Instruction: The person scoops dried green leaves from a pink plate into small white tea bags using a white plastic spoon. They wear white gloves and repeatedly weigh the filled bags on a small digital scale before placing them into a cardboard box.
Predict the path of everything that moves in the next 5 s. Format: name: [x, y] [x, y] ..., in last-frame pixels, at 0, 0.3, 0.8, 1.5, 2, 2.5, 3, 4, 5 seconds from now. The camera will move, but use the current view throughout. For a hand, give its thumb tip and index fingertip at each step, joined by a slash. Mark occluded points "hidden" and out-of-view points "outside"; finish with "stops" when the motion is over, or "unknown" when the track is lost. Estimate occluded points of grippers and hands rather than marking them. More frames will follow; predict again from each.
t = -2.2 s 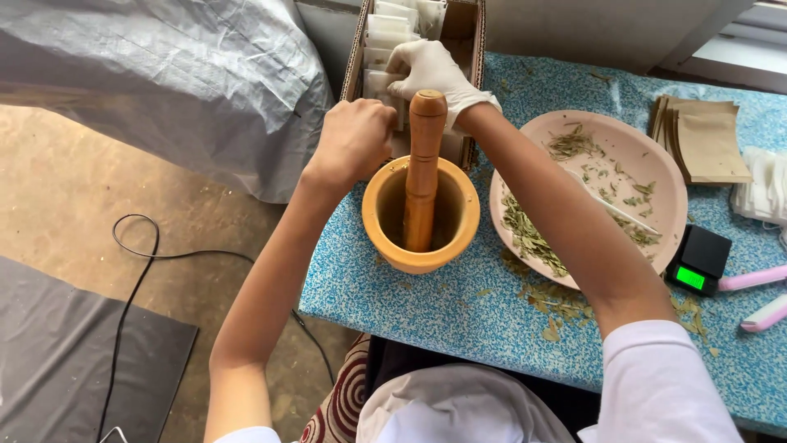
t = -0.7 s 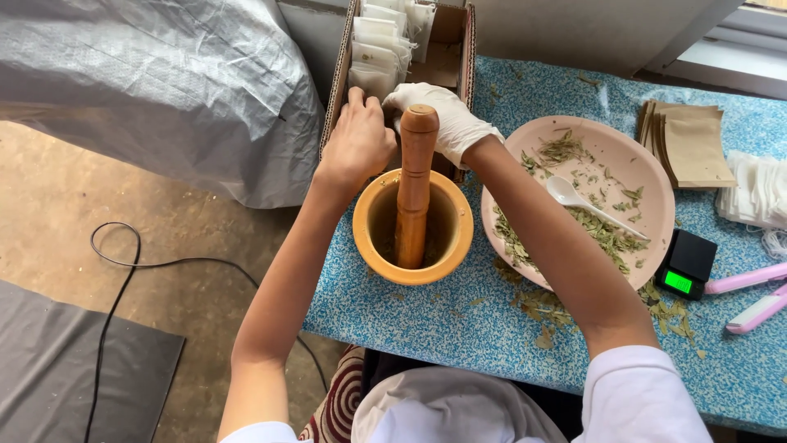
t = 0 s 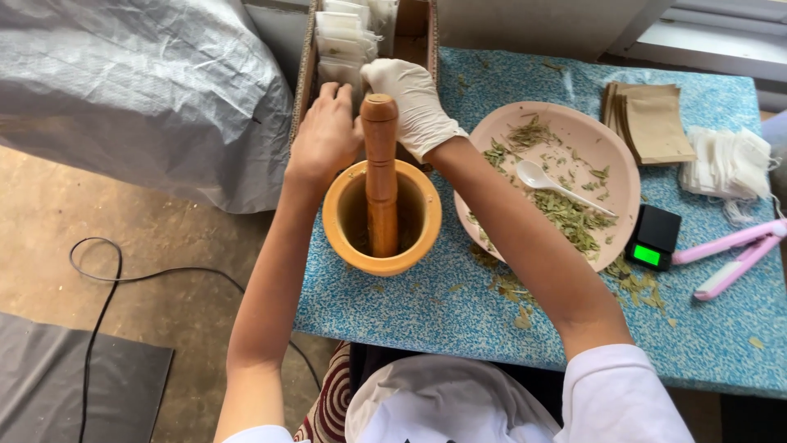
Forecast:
white drawstring tea bag: hidden hidden hidden [760, 161] outside [639, 166] [565, 179] [577, 187] [570, 208]
left hand: [358, 113]/[351, 101] [367, 87]/[366, 70] [537, 275]/[537, 280] [688, 201]/[738, 188] [689, 203]/[746, 186] [615, 181]/[613, 179] [555, 182]/[552, 193] [566, 193]/[555, 198] [581, 203]/[566, 202]
right hand: [375, 94]/[376, 93] [438, 103]/[423, 92] [762, 157]/[756, 141] [759, 188]/[761, 175] outside [668, 160]/[674, 147] [557, 190]/[576, 182] [585, 189]/[596, 166] [583, 193]/[575, 198]

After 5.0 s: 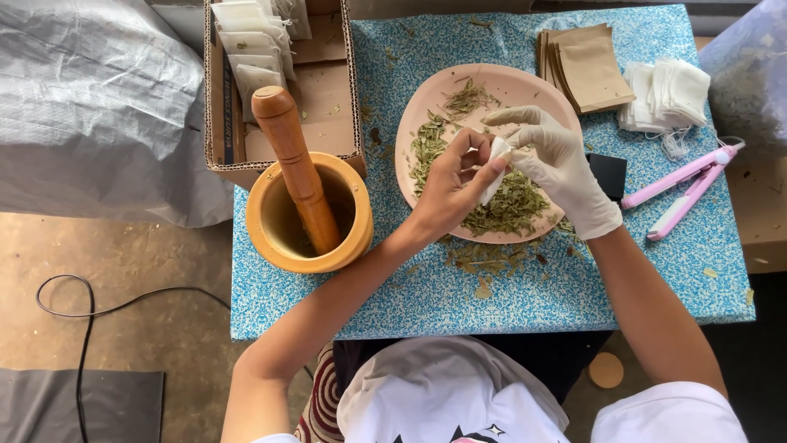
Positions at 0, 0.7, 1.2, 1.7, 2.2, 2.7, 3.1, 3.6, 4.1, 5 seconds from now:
white plastic spoon: [517, 153] [517, 153] [517, 153] [517, 153] [517, 153] [517, 153] [517, 153] [506, 148] [489, 200] [532, 114]
white drawstring tea bag: [494, 169] [490, 176] [486, 153] [481, 156] [490, 166] [493, 165] [488, 156] [450, 134] [442, 131] [437, 129]
left hand: [502, 162]/[491, 162] [492, 150]/[506, 157] [508, 161]/[498, 137] [505, 167]/[495, 150] [524, 192]/[504, 145] [516, 185]/[499, 138] [510, 168]/[494, 138] [476, 143]/[446, 119] [469, 140]/[437, 120] [461, 133]/[430, 115]
right hand: [502, 151]/[497, 157] [501, 160]/[503, 173] [540, 133]/[519, 136] [504, 159]/[505, 138] [508, 144]/[508, 146] [515, 148]/[511, 152] [526, 139]/[507, 132] [511, 152]/[521, 147] [499, 199]/[494, 190] [554, 111]/[547, 104]

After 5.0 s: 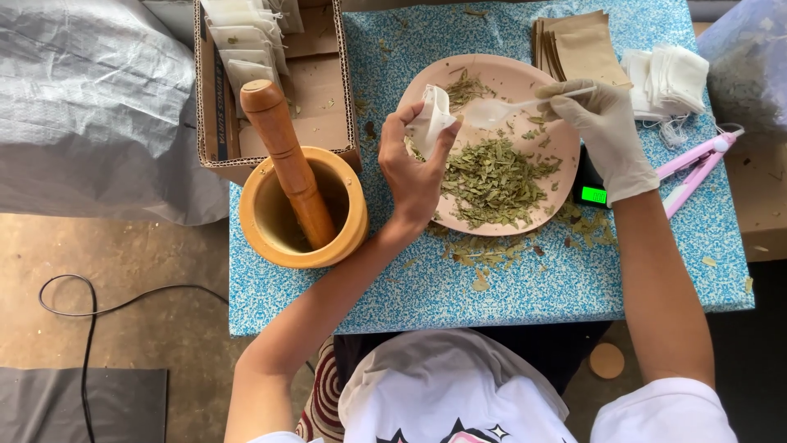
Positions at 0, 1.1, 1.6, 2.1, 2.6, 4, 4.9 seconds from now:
white plastic spoon: [526, 105] [515, 136] [536, 109] [519, 120] [505, 139] [534, 125] [522, 143]
white drawstring tea bag: [430, 122] [446, 127] [446, 125] [445, 126] [446, 126] [455, 148] [467, 142]
left hand: [454, 125]/[423, 108] [470, 138]/[442, 112] [469, 135]/[442, 108] [467, 136]/[441, 110] [468, 134]/[442, 108] [466, 158]/[459, 118] [482, 157]/[464, 111]
right hand: [548, 102]/[542, 95] [534, 120]/[514, 126] [560, 99]/[548, 98] [542, 112]/[525, 114] [522, 128]/[514, 131] [568, 110]/[552, 110] [550, 137]/[536, 148]

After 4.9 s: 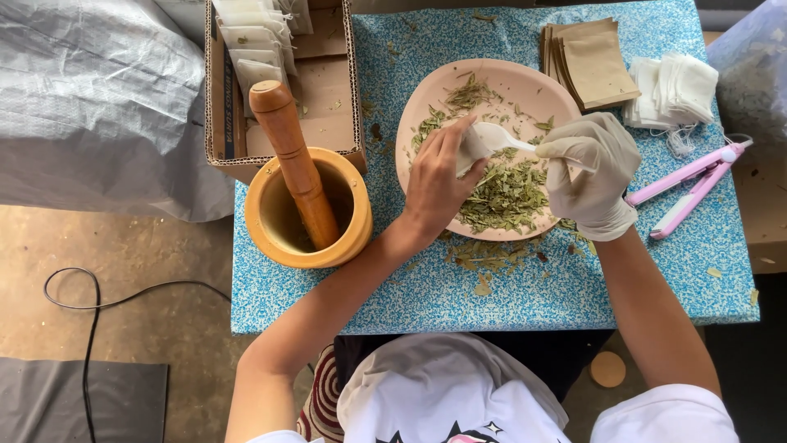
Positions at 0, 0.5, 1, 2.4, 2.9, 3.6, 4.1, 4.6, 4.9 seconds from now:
white plastic spoon: [529, 148] [534, 110] [519, 143] [580, 120] [549, 125] [544, 120] [572, 104] [548, 127] [545, 130]
white drawstring tea bag: [473, 145] [444, 133] [446, 135] [454, 134] [455, 135] [460, 136] [470, 139] [475, 143] [477, 147]
left hand: [488, 161]/[472, 115] [465, 129]/[448, 101] [464, 134]/[451, 102] [470, 138]/[450, 104] [471, 138]/[451, 103] [477, 141]/[458, 103] [488, 149]/[468, 105] [496, 157]/[470, 109] [466, 149]/[473, 121]
right hand: [557, 143]/[543, 153] [565, 103]/[555, 99] [543, 123]/[527, 125] [616, 100]/[602, 97] [576, 108]/[565, 106] [570, 104]/[558, 107] [610, 94]/[602, 91] [579, 118]/[563, 119] [573, 117]/[556, 122]

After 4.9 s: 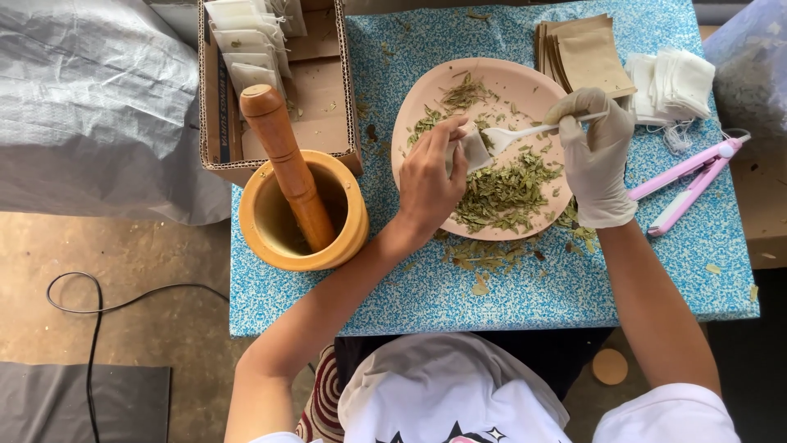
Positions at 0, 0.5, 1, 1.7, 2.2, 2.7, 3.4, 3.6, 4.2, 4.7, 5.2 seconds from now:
white plastic spoon: [539, 129] [531, 132] [542, 139] [545, 104] [539, 108] [543, 131] [493, 109] [488, 131] [481, 119] [529, 114] [508, 137]
white drawstring tea bag: [471, 148] [476, 147] [483, 149] [468, 144] [467, 144] [464, 141] [433, 119] [427, 116] [406, 133] [437, 139] [437, 142]
left hand: [461, 149]/[467, 122] [489, 159]/[483, 121] [487, 167]/[478, 129] [482, 157]/[466, 124] [481, 158]/[466, 125] [479, 155]/[462, 123] [453, 128]/[420, 103] [452, 126]/[418, 103] [430, 138]/[399, 122] [452, 150]/[429, 127] [454, 150]/[429, 125]
right hand: [566, 116]/[550, 121] [549, 119]/[547, 121] [571, 120]/[565, 125] [575, 82]/[574, 80] [567, 85]/[565, 90] [564, 99]/[554, 99] [532, 105]/[530, 99] [512, 123]/[510, 116] [500, 108]/[491, 103] [565, 90]/[559, 84] [527, 116]/[524, 118]

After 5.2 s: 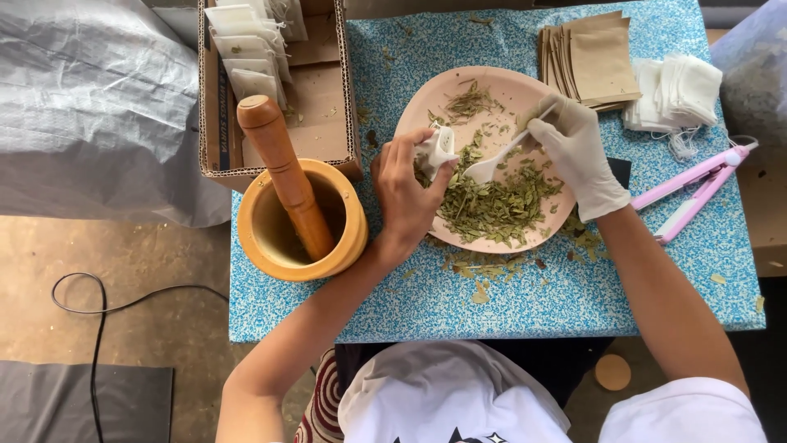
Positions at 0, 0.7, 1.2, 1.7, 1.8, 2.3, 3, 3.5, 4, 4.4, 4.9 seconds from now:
white plastic spoon: [510, 145] [532, 146] [544, 128] [527, 142] [546, 136] [516, 147] [540, 118] [507, 151] [495, 158] [547, 115] [513, 149]
white drawstring tea bag: [438, 150] [449, 156] [448, 155] [447, 153] [446, 154] [448, 154] [448, 159] [451, 158] [453, 155] [439, 148] [429, 146]
left hand: [455, 159]/[430, 133] [462, 171]/[445, 143] [462, 169]/[446, 137] [460, 169]/[444, 137] [463, 166]/[444, 135] [464, 167]/[444, 134] [465, 170]/[447, 136] [462, 174]/[451, 140] [464, 170]/[447, 138] [452, 162]/[435, 132] [449, 157]/[424, 122]
right hand: [530, 124]/[526, 126] [550, 119]/[538, 119] [576, 98]/[565, 102] [549, 111]/[538, 114] [576, 105]/[568, 98] [533, 123]/[529, 127] [584, 94]/[581, 96] [521, 144]/[525, 147] [515, 160]/[519, 156] [597, 94]/[593, 98] [532, 119]/[523, 118]

